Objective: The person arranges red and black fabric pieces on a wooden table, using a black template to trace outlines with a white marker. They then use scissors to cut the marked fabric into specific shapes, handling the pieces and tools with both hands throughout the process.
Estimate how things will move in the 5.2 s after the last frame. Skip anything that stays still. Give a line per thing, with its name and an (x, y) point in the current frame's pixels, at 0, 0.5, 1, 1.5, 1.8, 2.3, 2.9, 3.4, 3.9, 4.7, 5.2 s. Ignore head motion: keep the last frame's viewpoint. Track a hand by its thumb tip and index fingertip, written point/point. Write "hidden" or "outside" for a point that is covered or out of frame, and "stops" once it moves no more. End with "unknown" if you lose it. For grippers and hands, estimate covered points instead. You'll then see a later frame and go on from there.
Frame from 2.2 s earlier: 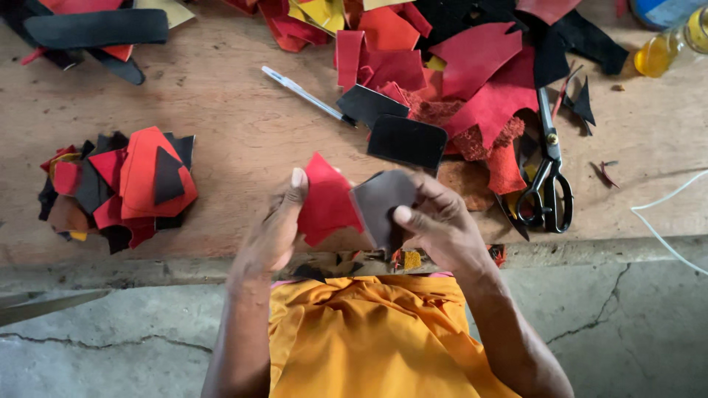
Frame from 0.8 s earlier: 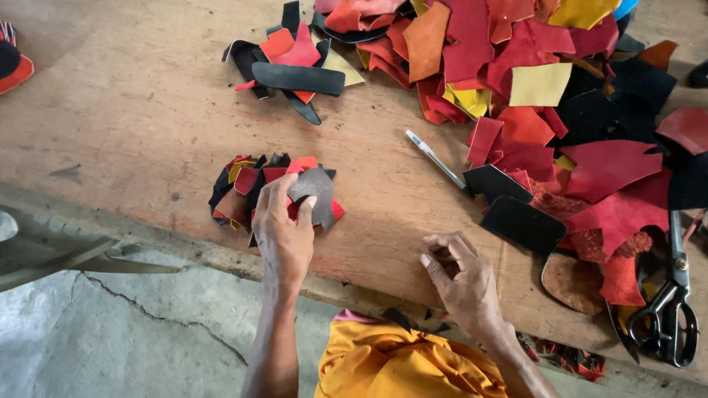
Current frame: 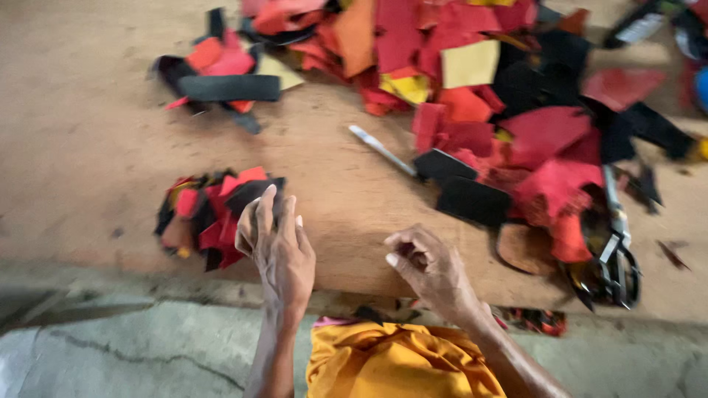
notched black leather scrap: (444, 167) (444, 167) (426, 158) (432, 113) (419, 114) stops
black rounded rectangular template: (473, 202) (473, 202) (517, 206) (493, 249) (503, 248) (514, 249) (525, 228) (498, 223) (471, 236) (426, 203) (426, 203)
notched red leather piece: (544, 134) (544, 134) (544, 134) (544, 134) (544, 134) (544, 134) (529, 136) (404, 221) (397, 244) (395, 232) (378, 243)
brown rounded leather template: (528, 248) hidden hidden hidden hidden hidden hidden hidden hidden (518, 252) (431, 231)
left hand: (301, 220)/(294, 200) (437, 192)/(435, 145) (417, 163)/(421, 149) (422, 106)/(406, 74) (471, 149)/(473, 131) (550, 167)/(536, 118) (519, 147)/(520, 122) (394, 219)/(394, 201) (383, 234)/(389, 213) (366, 214)/(372, 202) (366, 237)/(369, 208)
right hand: (391, 259)/(392, 247) (479, 231)/(512, 193) (528, 217)/(542, 208) (500, 249)/(505, 236) (502, 247)/(507, 234) (509, 248)/(515, 233) (510, 247)/(527, 223) (509, 239)/(514, 217) (468, 253)/(479, 226) (521, 260)/(535, 230) (443, 236)/(444, 228)

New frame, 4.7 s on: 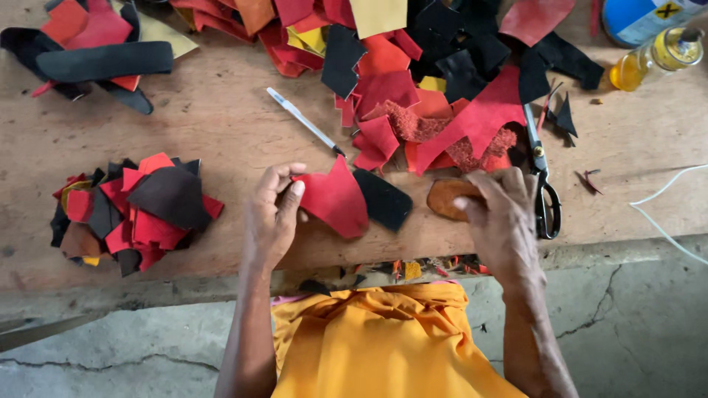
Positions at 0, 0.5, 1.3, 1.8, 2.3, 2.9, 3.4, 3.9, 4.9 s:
notched red leather piece: (334, 198) (317, 212) (307, 220) (308, 220) (314, 239) (302, 214) (303, 215) (298, 216) (297, 220)
brown rounded leather template: (454, 199) (369, 191) (337, 198) (342, 189) (371, 164) (374, 168) (315, 213) (311, 216) (309, 219)
left hand: (298, 184)/(302, 170) (302, 209)/(298, 177) (286, 205)/(285, 177) (278, 202)/(280, 178) (298, 223)/(305, 190) (275, 209)/(268, 211) (278, 213)/(270, 214) (277, 213)/(266, 214) (265, 216)/(263, 212)
right hand: (461, 205)/(471, 173) (383, 194)/(384, 185) (354, 200)/(355, 184) (357, 190)/(361, 182) (386, 171)/(390, 162) (391, 178)/(391, 163) (331, 212)/(337, 194) (327, 217)/(333, 200) (323, 217)/(319, 192)

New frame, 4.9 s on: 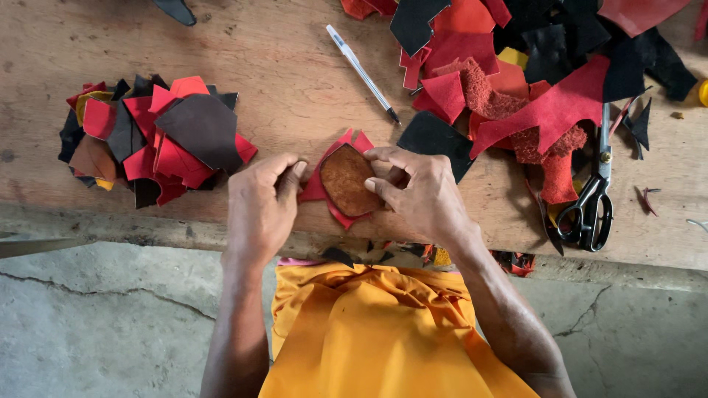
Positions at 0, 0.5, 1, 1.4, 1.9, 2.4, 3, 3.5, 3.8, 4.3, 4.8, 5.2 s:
brown rounded leather template: (351, 180) (398, 121) (354, 179) (353, 182) (348, 184) (354, 188) (355, 181) (351, 181) stops
left hand: (305, 167)/(302, 163) (317, 196)/(312, 169) (320, 196)/(312, 167) (328, 193)/(311, 164) (323, 201)/(314, 173) (331, 204)/(321, 169) (345, 181)/(327, 153) (323, 203)/(319, 170) (320, 197)/(322, 171) (290, 185)/(288, 163) (274, 181)/(266, 168) (275, 182)/(272, 171)
right hand: (368, 182)/(368, 153) (420, 138)/(426, 106) (374, 181)/(375, 156) (371, 187)/(380, 166) (367, 196)/(364, 159) (367, 195)/(380, 161) (372, 188)/(372, 158) (361, 211)/(361, 166) (364, 211)/(361, 169) (365, 207)/(355, 172) (378, 191)/(355, 169) (368, 196)/(356, 169)

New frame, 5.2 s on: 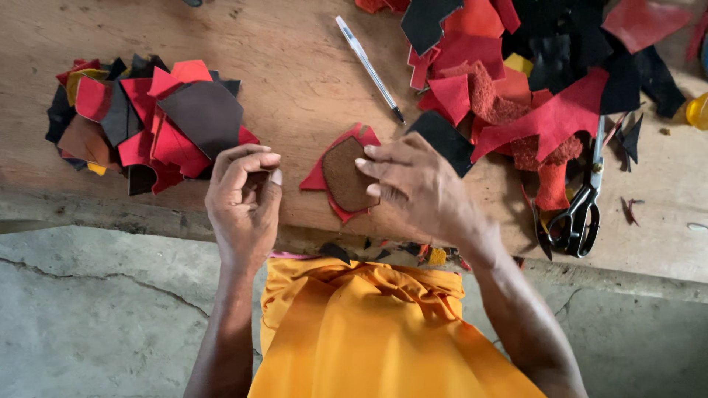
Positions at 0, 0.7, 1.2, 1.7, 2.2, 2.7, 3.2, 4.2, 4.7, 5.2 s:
white pen: (371, 70) (371, 70) (371, 70) (371, 70) (371, 70) (371, 70) (371, 70) (413, 123) (400, 124) (416, 151)
left hand: (276, 170)/(273, 159) (295, 168)/(288, 151) (291, 164)/(289, 153) (332, 192)/(330, 168) (333, 192)/(330, 168) (306, 172)/(298, 140) (341, 188)/(343, 165) (352, 200)/(356, 163) stops
right hand: (370, 191)/(360, 162) (359, 193)/(358, 158) (360, 194)/(359, 159) (359, 195)/(359, 160) (359, 197)/(358, 161) (362, 197)/(362, 163) (363, 196)/(360, 163) (371, 134)/(374, 129) (364, 133)/(367, 126) (377, 156)/(378, 149)

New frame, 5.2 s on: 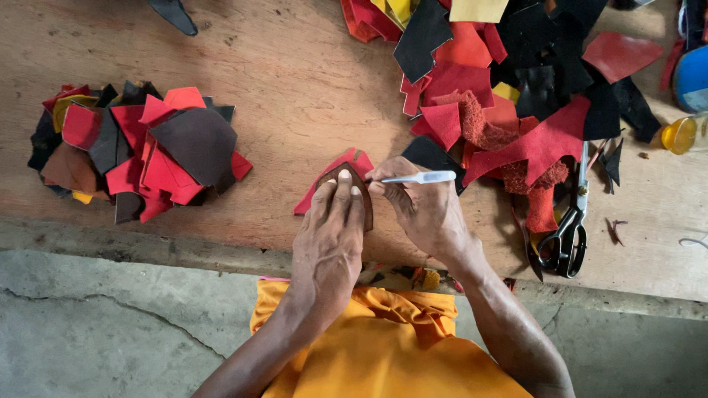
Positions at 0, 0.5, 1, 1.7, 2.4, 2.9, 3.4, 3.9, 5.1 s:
white pen: (413, 179) (416, 183) (383, 139) (364, 145) (323, 177) (319, 196) (321, 156) (357, 138) (444, 205)
left hand: (349, 226)/(353, 185) (352, 224)/(353, 185) (361, 228)/(356, 184) (366, 228)/(357, 180) (377, 238)/(368, 193) (387, 245)/(384, 204) (376, 235)/(367, 192) (373, 229)/(359, 190) (345, 207)/(358, 187)
right hand: (374, 183)/(375, 177) (379, 190)/(381, 183) (357, 156)/(358, 148) (344, 158)/(340, 156) (323, 191)/(318, 183) (335, 213)/(324, 205) (316, 186)/(315, 178) (342, 161)/(342, 161) (390, 205)/(396, 200)

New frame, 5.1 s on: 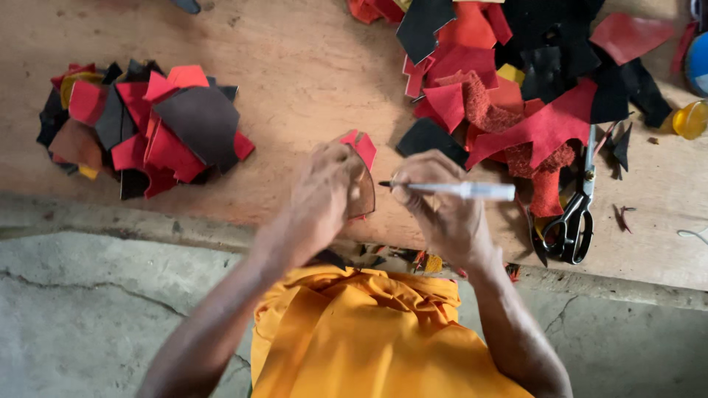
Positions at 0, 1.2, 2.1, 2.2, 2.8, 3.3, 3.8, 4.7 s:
white pen: (448, 189) (354, 185) (405, 187) (406, 189) (402, 197) (361, 203) (357, 111) (335, 114)
left hand: (347, 193)/(361, 172) (337, 163)/(370, 156) (345, 171)/(366, 160) (343, 170)/(366, 161) (346, 163)/(368, 159) (343, 167)/(367, 160) (389, 207)/(387, 184) (389, 209)/(381, 168)
right hand: (392, 189)/(399, 184) (343, 197)/(335, 187) (385, 199)/(380, 189) (382, 199)/(379, 190) (383, 203)/(379, 192) (350, 203)/(342, 190) (343, 169)/(345, 162) (329, 156)/(333, 150)

